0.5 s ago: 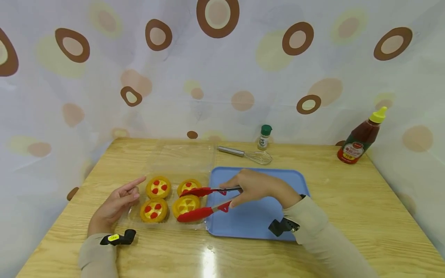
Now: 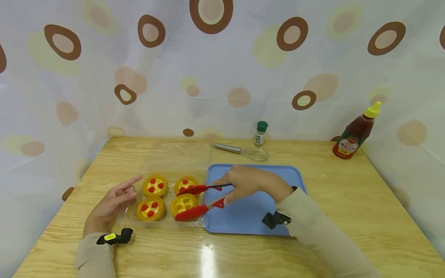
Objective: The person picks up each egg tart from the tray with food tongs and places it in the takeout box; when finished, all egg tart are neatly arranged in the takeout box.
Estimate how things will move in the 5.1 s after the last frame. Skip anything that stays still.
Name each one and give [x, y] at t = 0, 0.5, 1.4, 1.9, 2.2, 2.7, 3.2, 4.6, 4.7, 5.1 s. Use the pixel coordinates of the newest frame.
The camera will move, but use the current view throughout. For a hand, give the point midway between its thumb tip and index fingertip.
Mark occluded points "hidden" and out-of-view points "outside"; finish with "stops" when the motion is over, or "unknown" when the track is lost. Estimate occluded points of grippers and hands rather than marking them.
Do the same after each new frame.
red-tipped metal tongs: [211, 197] [210, 196] [218, 196] [235, 196] [255, 189] [296, 181] [323, 178] [335, 182] stops
right hand: [224, 192] [223, 191] [234, 191] [250, 192] [270, 188] [308, 182] [329, 179] [339, 182] [339, 182] [339, 178]

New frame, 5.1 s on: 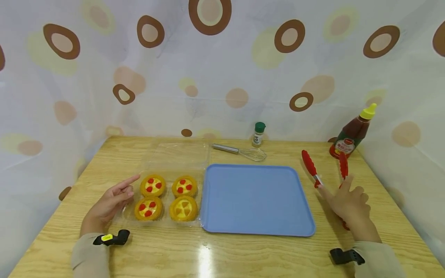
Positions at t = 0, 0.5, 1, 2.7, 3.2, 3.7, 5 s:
clear plastic takeout box: [167, 195] [167, 195] [167, 195] [163, 191] [163, 195] [163, 194] [166, 178]
left hand: [145, 182] [146, 182] [144, 182] [129, 176] [128, 192] [131, 196] [136, 183]
right hand: [336, 179] [285, 157] [227, 152] [214, 165] [213, 188] [208, 200] [206, 183]

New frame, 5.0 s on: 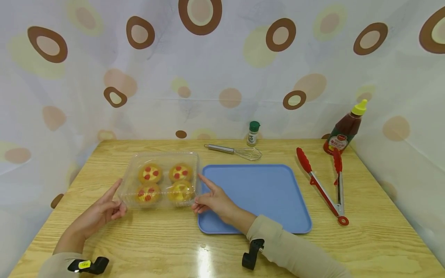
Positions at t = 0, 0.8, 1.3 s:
left hand: [131, 187] [131, 187] [123, 191]
right hand: [202, 185] [203, 185] [212, 183]

